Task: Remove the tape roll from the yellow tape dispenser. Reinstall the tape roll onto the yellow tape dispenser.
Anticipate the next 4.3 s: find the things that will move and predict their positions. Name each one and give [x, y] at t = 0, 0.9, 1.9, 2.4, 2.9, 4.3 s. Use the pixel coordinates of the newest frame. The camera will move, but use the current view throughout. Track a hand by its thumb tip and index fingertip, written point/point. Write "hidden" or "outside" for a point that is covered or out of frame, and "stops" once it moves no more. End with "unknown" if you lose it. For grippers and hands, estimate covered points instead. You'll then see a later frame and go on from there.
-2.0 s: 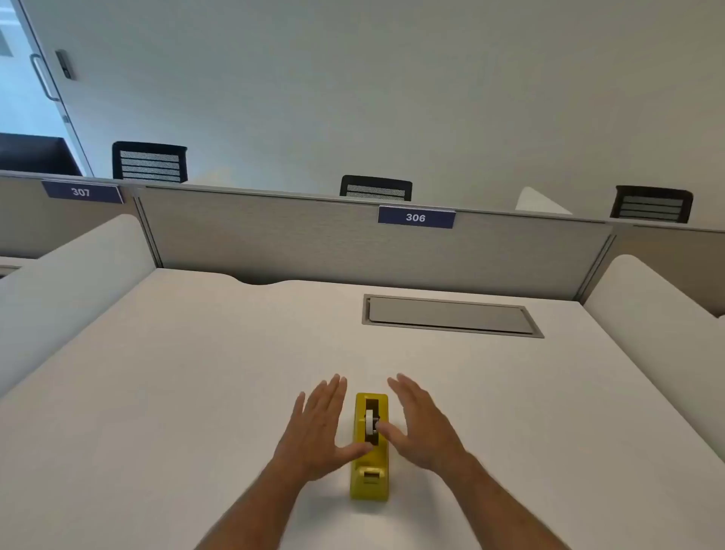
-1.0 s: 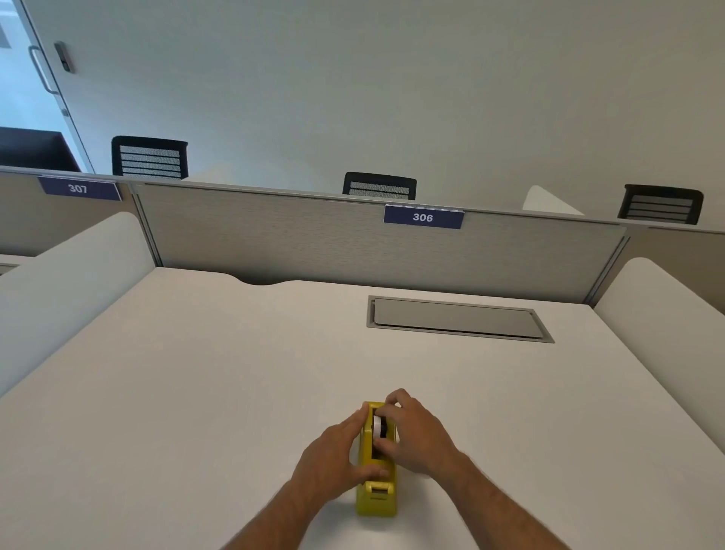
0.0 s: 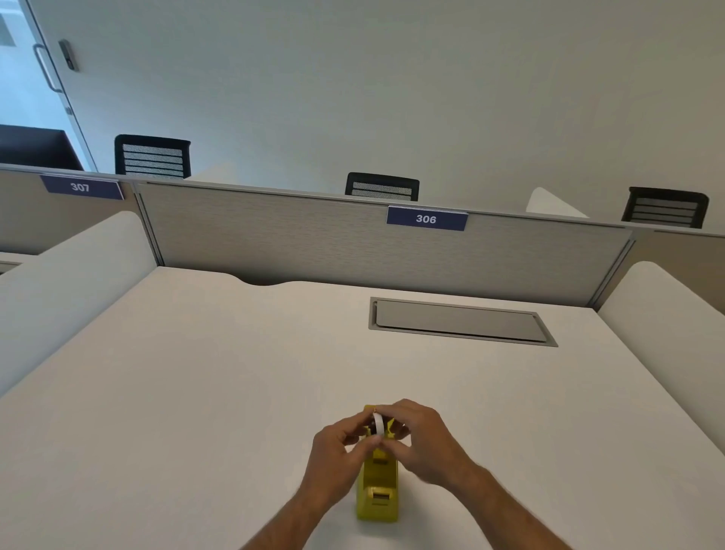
thin white tape roll: [378, 425] [380, 417] [384, 418] [397, 419] [400, 418] hidden
yellowish clear tape roll: hidden [424, 469] [424, 469] [424, 469] [424, 469] [424, 453]
left hand: [377, 436]/[381, 408] [378, 425]/[382, 402] stops
right hand: [376, 438]/[369, 409] [386, 426]/[384, 415] [387, 420]/[380, 416] [395, 416]/[388, 406] [404, 416]/[402, 406] [414, 454]/[419, 434]

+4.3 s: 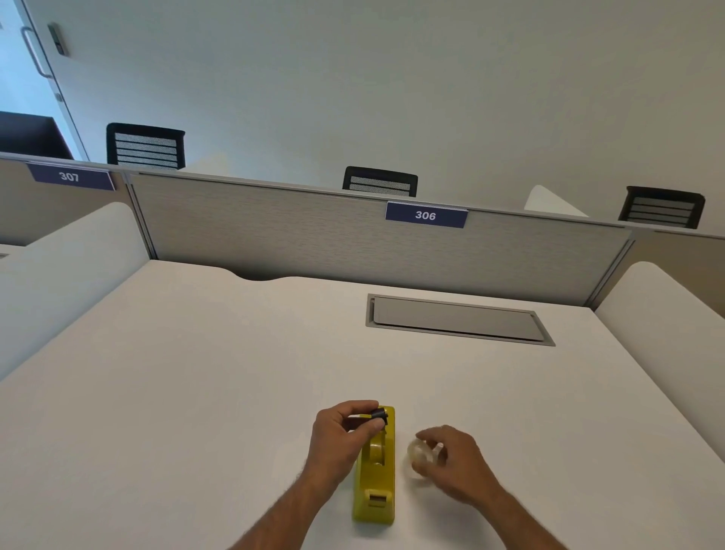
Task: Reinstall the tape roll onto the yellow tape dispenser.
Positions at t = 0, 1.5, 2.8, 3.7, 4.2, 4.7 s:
black tape spindle hub: [378, 416] [388, 418] [390, 422] [381, 417] [378, 428] [380, 432]
yellowish clear tape roll: [421, 455] [392, 412] [388, 420] [384, 416] [375, 428] [376, 432]
left hand: [380, 423]/[378, 405] [398, 428]/[384, 414] [396, 430]/[386, 409] [377, 417]/[383, 404] [368, 429]/[381, 414] [370, 436]/[369, 411]
right hand: [411, 455]/[416, 434] [399, 416]/[385, 407] [398, 415]/[384, 413] [393, 422]/[384, 404] [383, 434]/[375, 418] [384, 439]/[378, 422]

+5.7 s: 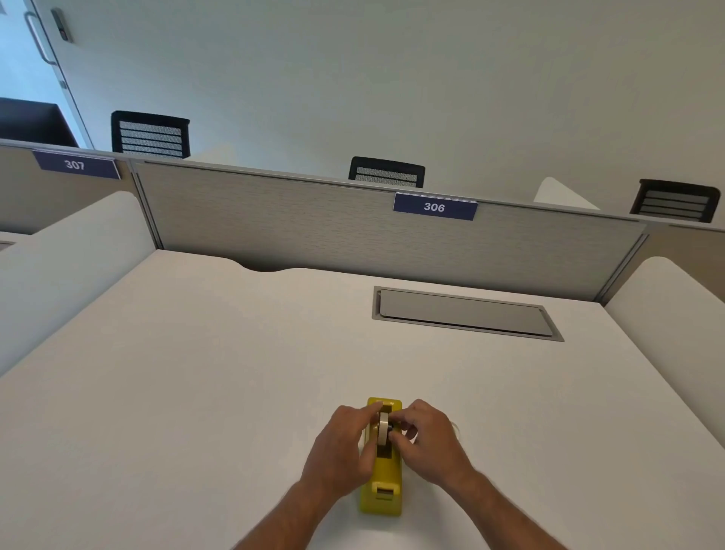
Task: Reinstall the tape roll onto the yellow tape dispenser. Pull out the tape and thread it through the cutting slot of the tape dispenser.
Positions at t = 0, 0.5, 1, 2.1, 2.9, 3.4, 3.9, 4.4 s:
left hand: [378, 441]/[380, 402] [400, 462]/[371, 392] [388, 447]/[383, 406] [392, 450]/[384, 409] [393, 450]/[385, 412] [391, 444]/[384, 411] [392, 449]/[384, 411] [392, 456]/[384, 414]
right hand: [390, 430]/[383, 420] [379, 442]/[377, 412] [385, 444]/[380, 409] [381, 443]/[380, 410] [383, 438]/[380, 416] [381, 426]/[381, 422] [381, 429]/[377, 416] [379, 434]/[379, 414]

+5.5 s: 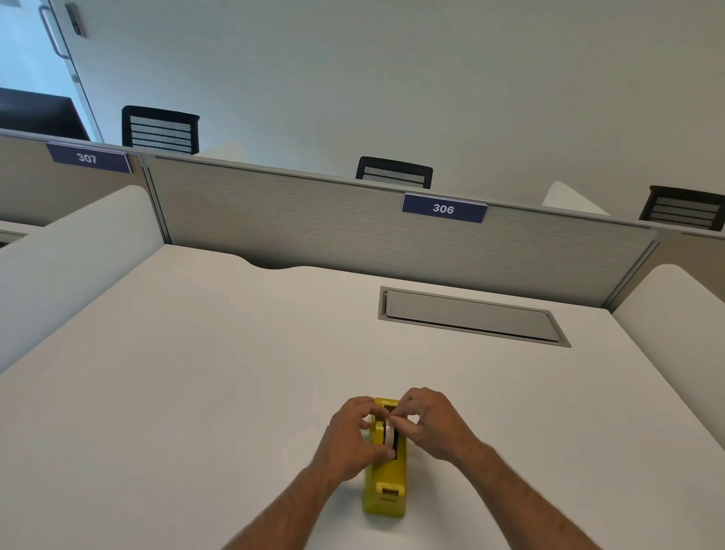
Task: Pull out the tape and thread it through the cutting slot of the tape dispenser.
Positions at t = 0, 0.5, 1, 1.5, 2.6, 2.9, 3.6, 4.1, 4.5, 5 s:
right hand: [389, 417]/[384, 417] [384, 439]/[385, 415] [390, 419]/[385, 417] [386, 442]/[385, 416] [386, 437]/[386, 416] [386, 441]/[385, 418] [389, 420]/[387, 418] [384, 441]/[388, 414] [389, 427]/[386, 417] [386, 431]/[387, 416]

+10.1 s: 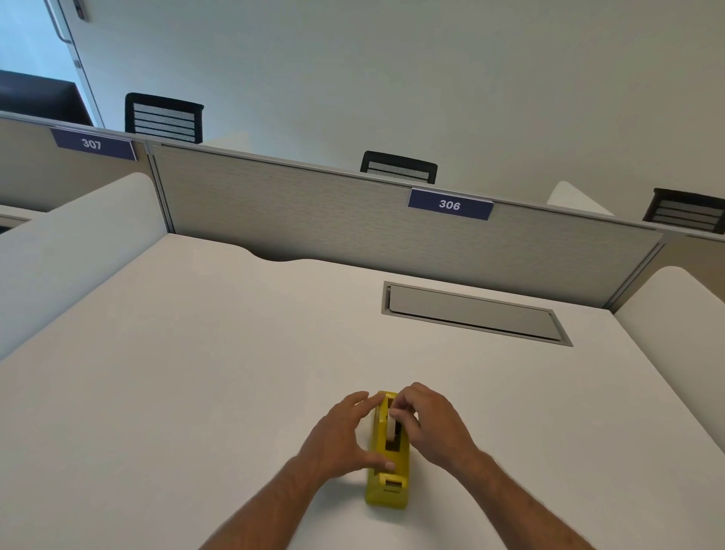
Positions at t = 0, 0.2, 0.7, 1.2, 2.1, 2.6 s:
right hand: [392, 407]/[395, 410] [393, 417]/[394, 421] [392, 444]/[392, 448] [392, 470]/[393, 471] [388, 506]/[390, 498] [398, 501]/[395, 491]

